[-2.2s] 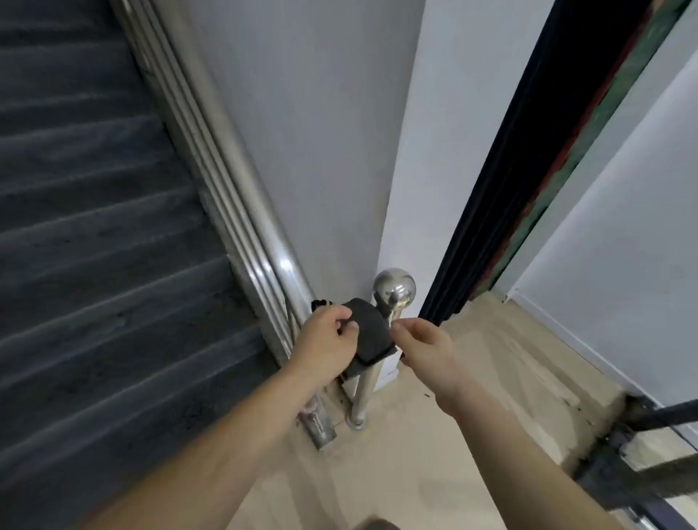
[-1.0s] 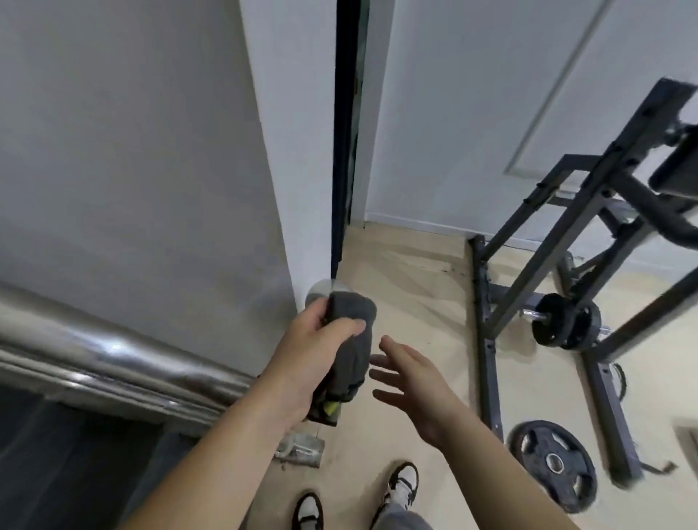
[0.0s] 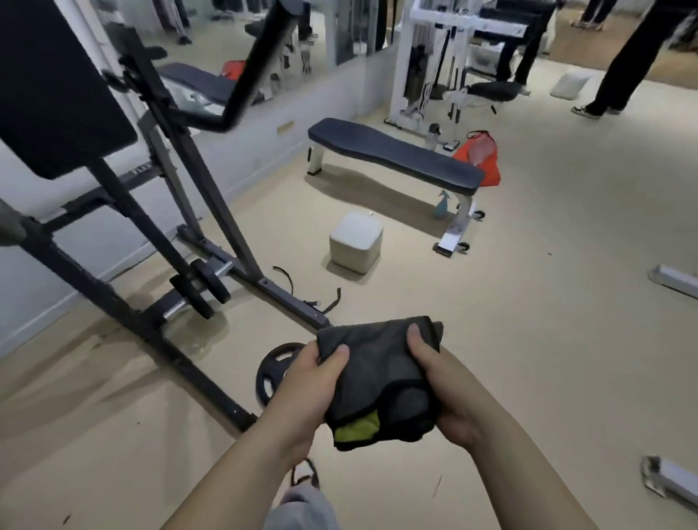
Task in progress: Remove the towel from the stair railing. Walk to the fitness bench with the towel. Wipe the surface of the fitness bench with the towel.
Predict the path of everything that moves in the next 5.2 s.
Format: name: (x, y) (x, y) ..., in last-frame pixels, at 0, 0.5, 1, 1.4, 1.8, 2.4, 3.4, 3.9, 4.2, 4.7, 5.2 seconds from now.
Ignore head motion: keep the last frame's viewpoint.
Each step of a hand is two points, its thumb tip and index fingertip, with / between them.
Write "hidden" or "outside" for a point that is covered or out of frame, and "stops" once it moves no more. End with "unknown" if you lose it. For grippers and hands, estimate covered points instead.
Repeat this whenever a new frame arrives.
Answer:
gray and lime-green towel: (378, 377) (460, 194) (465, 120) (436, 93) (417, 64) (406, 41) (352, 90) (348, 118) (343, 120) (338, 126) (330, 121)
left hand: (347, 345)/(351, 336) (443, 182)/(448, 179) (463, 105)/(465, 107) (431, 78)/(433, 84) (416, 56)/(418, 55) (403, 33)/(405, 34) (330, 92)/(333, 90) (326, 131)/(328, 131) (327, 134)/(328, 133) stops
right hand: (407, 322)/(387, 335) (471, 172)/(468, 177) (478, 122)/(476, 118) (433, 84)/(434, 90) (421, 54)/(416, 60) (405, 31)/(400, 47) (355, 84)/(355, 84) (339, 117)/(341, 116) (336, 123)/(337, 123) (331, 132)/(331, 129) (321, 127)/(323, 121)

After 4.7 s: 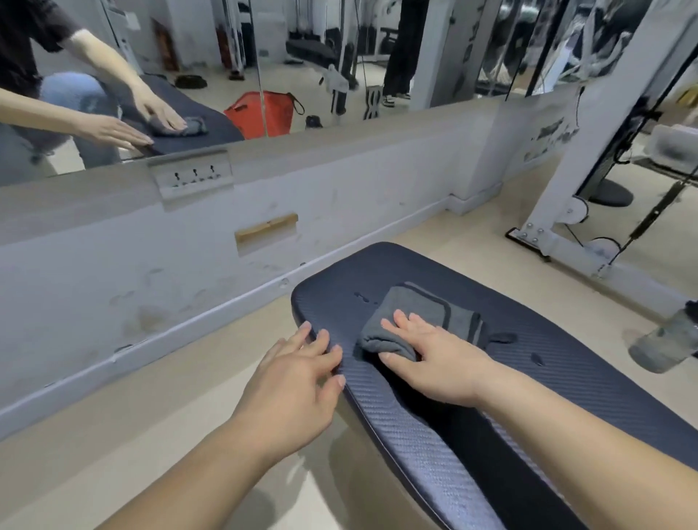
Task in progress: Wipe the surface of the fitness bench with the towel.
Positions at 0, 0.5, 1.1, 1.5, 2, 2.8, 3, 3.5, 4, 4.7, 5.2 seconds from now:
gray and lime-green towel: (420, 319) (388, 269) (378, 265) (349, 312) (368, 267) (402, 354) (401, 366) (398, 361) (420, 386) (443, 352) (474, 325)
left hand: (341, 368)/(346, 342) (336, 368)/(343, 333) (323, 355)/(316, 318) (311, 363)/(316, 371) (313, 384)/(318, 326) (382, 411)/(405, 335) (381, 386)/(388, 347) (415, 389)/(395, 360) (465, 429)/(435, 366) (461, 378)/(433, 349) (490, 344)/(462, 315)
right hand: (381, 352)/(382, 315) (346, 288)/(359, 260) (334, 285)/(346, 256) (313, 358)/(317, 311) (328, 285)/(335, 260) (375, 409)/(362, 374) (514, 396)/(509, 388) (606, 420)/(577, 418) (604, 404)/(583, 417) (597, 390)/(572, 385) (616, 402)/(607, 421)

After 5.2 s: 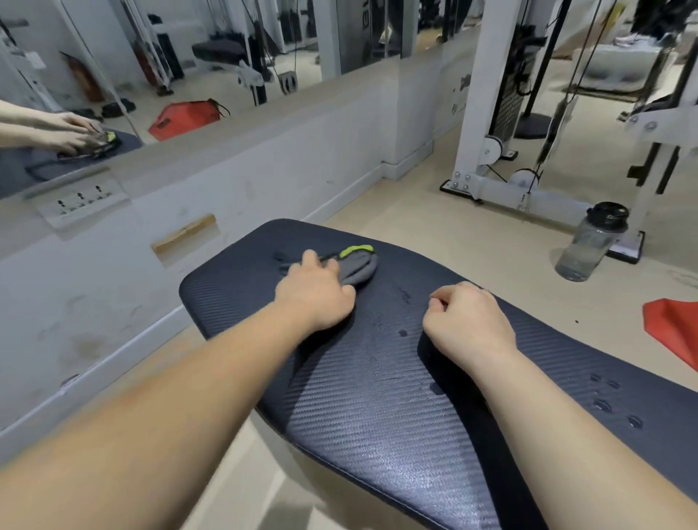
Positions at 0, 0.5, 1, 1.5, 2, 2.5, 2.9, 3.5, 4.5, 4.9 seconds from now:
gray and lime-green towel: (336, 271) (368, 266) (432, 307) (402, 304) (387, 278) (442, 299) (396, 313) (385, 365) (377, 297) (436, 311)
left hand: (346, 284)/(330, 265) (382, 281)/(367, 276) (422, 317)/(433, 289) (400, 325)/(404, 296) (395, 294)/(386, 281) (449, 321)/(450, 291) (419, 338)/(402, 314) (386, 394)/(383, 347) (406, 312)/(379, 289) (450, 334)/(430, 310)
right hand: (439, 305)/(433, 322) (501, 315)/(485, 303) (480, 309)/(485, 293) (486, 328)/(486, 327) (507, 326)/(489, 310) (521, 328)/(498, 310) (504, 322)/(497, 313) (499, 327)/(499, 311) (523, 320)/(515, 314) (561, 344)/(551, 323)

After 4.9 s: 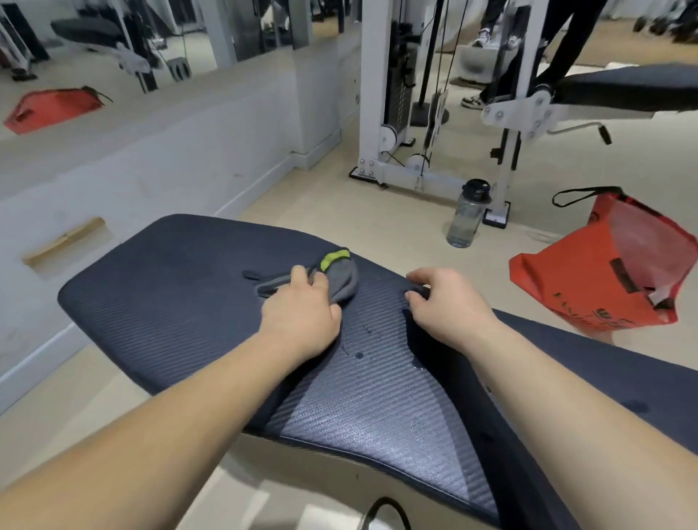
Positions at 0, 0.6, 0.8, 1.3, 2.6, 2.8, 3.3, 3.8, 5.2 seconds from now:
gray and lime-green towel: (320, 281) (348, 333) (328, 306) (338, 300) (319, 344) (335, 300) (350, 336) (362, 289) (399, 338)
left hand: (330, 298)/(316, 281) (362, 359)/(349, 330) (338, 328)/(323, 305) (359, 316)/(338, 300) (273, 337)/(296, 326) (268, 332)/(286, 314) (359, 342)/(358, 304) (391, 298)/(368, 287) (436, 361)/(406, 316)
right hand: (412, 291)/(408, 278) (418, 323)/(422, 298) (449, 337)/(454, 309) (481, 336)/(486, 329) (325, 378)/(312, 334) (326, 327)/(324, 291) (426, 307)/(411, 302) (531, 345)/(516, 347) (516, 345)/(503, 343)

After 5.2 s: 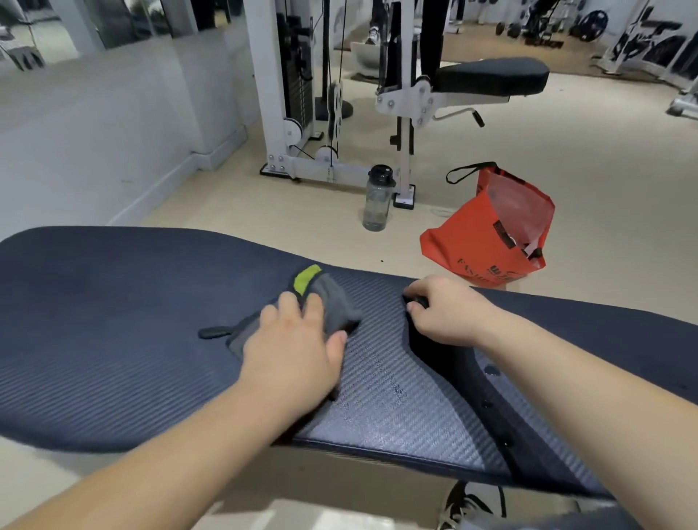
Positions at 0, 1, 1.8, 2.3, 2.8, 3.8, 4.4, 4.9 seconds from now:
gray and lime-green towel: (305, 317) (320, 381) (220, 305) (394, 356) (419, 344) (502, 389) (445, 339) (465, 369)
left hand: (342, 331)/(311, 296) (364, 415)/(348, 342) (263, 309)/(226, 284) (433, 372)/(406, 337) (449, 353)/(420, 338) (517, 412)/(522, 369) (480, 352)/(455, 324) (510, 388)/(483, 345)
right hand: (412, 304)/(404, 305) (373, 306)/(374, 315) (317, 308)/(310, 283) (499, 334)/(486, 318) (585, 349)/(557, 346) (573, 347)/(542, 343) (559, 354)/(551, 370) (548, 332)/(531, 332)

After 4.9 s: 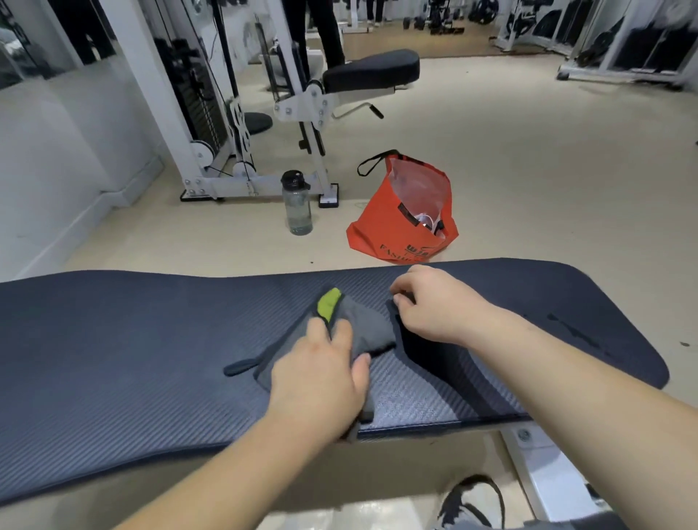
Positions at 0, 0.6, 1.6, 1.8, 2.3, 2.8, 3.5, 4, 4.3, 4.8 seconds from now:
gray and lime-green towel: (329, 344) (393, 300) (476, 322) (508, 341) (535, 288) (615, 343) (628, 405) (574, 322) (571, 287) (574, 293)
left hand: (366, 351)/(347, 319) (414, 302)/(401, 283) (515, 327)/(482, 300) (534, 351)/(507, 324) (561, 294)/(540, 274) (623, 347)/(634, 322) (630, 413)/(649, 392) (609, 344)/(582, 303) (566, 309)/(580, 287) (565, 318)/(579, 308)
right hand: (398, 294)/(392, 297) (496, 290)/(486, 297) (606, 320)/(605, 309) (618, 318)/(610, 317) (670, 318)/(645, 313) outside (672, 290)/(636, 322) (648, 294)/(652, 336) (669, 297)/(672, 331) (672, 301)/(669, 339)

